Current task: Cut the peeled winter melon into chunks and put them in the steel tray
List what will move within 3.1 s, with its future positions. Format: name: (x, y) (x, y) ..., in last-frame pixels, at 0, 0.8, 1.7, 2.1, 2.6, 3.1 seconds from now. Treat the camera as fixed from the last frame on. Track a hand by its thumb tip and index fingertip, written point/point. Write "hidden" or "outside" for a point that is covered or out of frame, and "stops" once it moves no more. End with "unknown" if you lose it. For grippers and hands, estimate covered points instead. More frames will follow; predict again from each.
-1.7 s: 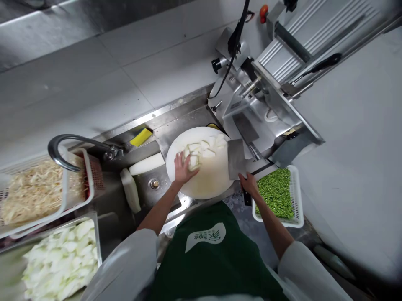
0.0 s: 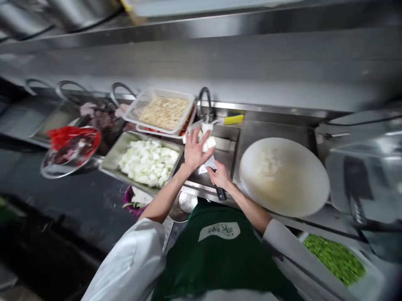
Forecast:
cleaver with black handle: (209, 164) (273, 176) (281, 168) (270, 172) (188, 163) (159, 166)
bunch of winter melon chunks: (269, 163) hidden (271, 163) (269, 162) (182, 154) (153, 167)
left hand: (213, 148)/(208, 132) (167, 153)/(169, 148) (278, 175)/(277, 158) (278, 173)/(277, 158) (190, 155)/(182, 147) (147, 154)/(146, 148)
right hand: (204, 168)/(208, 169) (265, 191)/(271, 199) (278, 179)/(280, 182) (269, 177)/(268, 181) (193, 172)/(194, 171) (163, 169)/(163, 170)

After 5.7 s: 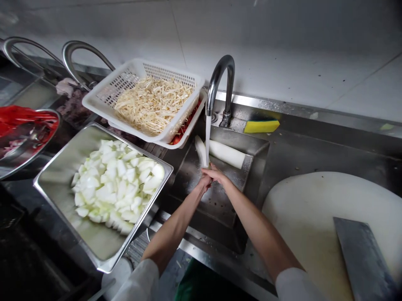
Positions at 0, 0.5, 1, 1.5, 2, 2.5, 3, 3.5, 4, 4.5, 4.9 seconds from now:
cleaver with black handle: (366, 263) (366, 263) (366, 263) (366, 263) (366, 263) (366, 263) outside outside outside outside outside
peeled winter melon slab: (200, 151) (202, 159) (209, 182) (213, 179) (215, 180) (243, 203) (310, 268) (369, 300) (348, 291) stops
left hand: (214, 173)/(211, 170) (205, 172)/(202, 170) (210, 180)/(214, 182) (217, 188)/(214, 181) (217, 195)/(208, 183) (219, 209)/(226, 192) (301, 261)/(340, 278) outside/(365, 269) outside/(357, 186) outside/(384, 231) (382, 222)/(362, 225)
right hand: (201, 170)/(204, 166) (204, 168)/(206, 169) (211, 191)/(214, 195) (234, 180)/(235, 175) (230, 131)/(230, 130) (358, 213)/(348, 199) outside outside outside outside outside

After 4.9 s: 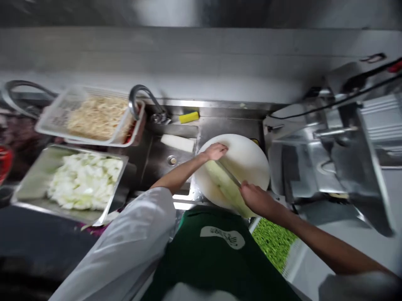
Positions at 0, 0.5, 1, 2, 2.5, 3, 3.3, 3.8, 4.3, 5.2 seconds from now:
cleaver with black handle: (230, 175) (233, 181) (229, 176) (239, 188) (240, 187) (269, 183) (263, 180) (252, 174) (256, 175) (243, 157)
peeled winter melon slab: (228, 187) (228, 187) (228, 187) (223, 175) (225, 177) (224, 176) (214, 177) (213, 175) stops
left hand: (228, 150)/(227, 155) (232, 155)/(228, 158) (226, 152)/(226, 153) (220, 169)/(221, 169) (221, 171)/(221, 169) (223, 180)/(235, 171) (211, 189)/(221, 165) (240, 172)/(239, 166) (247, 165)/(245, 166) (246, 165)/(245, 166)
right hand: (245, 190)/(244, 193) (241, 194)/(243, 195) (238, 189)/(238, 185) (254, 204)/(253, 200) (254, 209)/(254, 206) (278, 199)/(276, 199) (268, 195)/(268, 195) (263, 193)/(260, 188) (269, 195)/(268, 193) (254, 176)/(253, 174)

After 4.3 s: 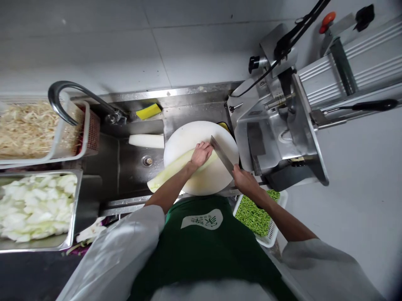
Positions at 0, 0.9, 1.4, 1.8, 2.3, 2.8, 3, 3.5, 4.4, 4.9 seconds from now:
cleaver with black handle: (223, 157) (209, 142) (211, 144) (209, 145) (206, 145) (202, 143) (206, 145) (215, 147) (204, 154) (201, 152)
peeled winter melon slab: (182, 167) (180, 167) (180, 168) (179, 168) (179, 170) (178, 170) (179, 169) (192, 164) (177, 171) (176, 172)
left hand: (213, 149)/(213, 151) (212, 150)/(212, 152) (210, 150)/(211, 152) (208, 151)/(209, 153) (206, 152)/(207, 154) (205, 153)/(206, 155) (205, 154)/(206, 155) (212, 154)/(215, 153) (201, 155)/(202, 157) (199, 156)/(200, 157)
right hand: (234, 174)/(235, 172) (220, 159)/(220, 157) (220, 161)/(220, 159) (221, 161)/(222, 159) (216, 160)/(216, 158) (212, 159)/(213, 155) (216, 160)/(217, 158) (222, 161)/(224, 160) (215, 168)/(215, 164) (213, 165)/(214, 162)

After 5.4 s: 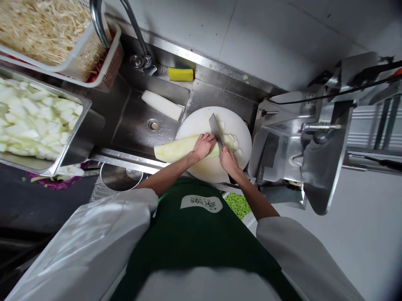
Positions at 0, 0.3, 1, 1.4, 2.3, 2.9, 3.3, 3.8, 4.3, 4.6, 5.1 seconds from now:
cleaver with black handle: (217, 135) (220, 138) (214, 135) (219, 144) (218, 147) (212, 149) (207, 138) (210, 145) (209, 143) (207, 143) (216, 142)
peeled winter melon slab: (185, 149) (186, 149) (185, 149) (184, 150) (184, 149) (180, 153) (179, 154) (178, 153) (178, 154) (178, 153) (182, 152)
left hand: (216, 144)/(215, 145) (216, 144)/(215, 146) (214, 144)/(213, 146) (213, 144)/(213, 146) (211, 145)/(210, 146) (206, 148)/(206, 148) (206, 148)/(206, 149) (206, 148)/(206, 149) (204, 149)/(204, 150) (204, 148)/(205, 149) (197, 164)/(202, 145)
right hand: (221, 153)/(222, 151) (225, 159)/(225, 160) (220, 155)/(221, 155) (225, 165)/(226, 165) (225, 173)/(228, 176) (219, 175)/(221, 177) (213, 160)/(215, 162) (216, 170)/(220, 172) (217, 169)/(220, 171) (213, 168)/(216, 171) (222, 165)/(225, 167)

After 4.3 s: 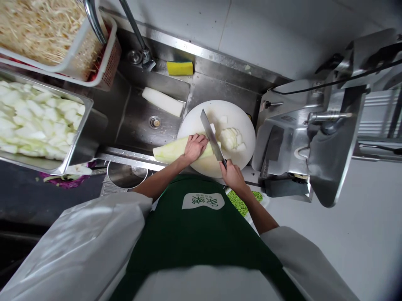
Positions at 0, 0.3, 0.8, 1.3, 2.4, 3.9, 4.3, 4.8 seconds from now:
cleaver with black handle: (212, 137) (210, 137) (219, 136) (225, 146) (220, 139) (215, 138) (210, 131) (212, 136)
peeled winter melon slab: (182, 150) (181, 148) (185, 147) (191, 145) (189, 146) (188, 147) stops
left hand: (207, 143)/(207, 144) (207, 143)/(208, 143) (201, 159)/(205, 139) (215, 142)/(215, 141) (215, 141)/(214, 142) (211, 142)/(211, 144) stops
right hand: (221, 163)/(224, 165) (217, 163)/(220, 165) (226, 159)/(229, 161) (233, 168)/(237, 170) (228, 163)/(231, 166) (224, 164)/(227, 166) (216, 153)/(218, 157) (220, 162)/(224, 165)

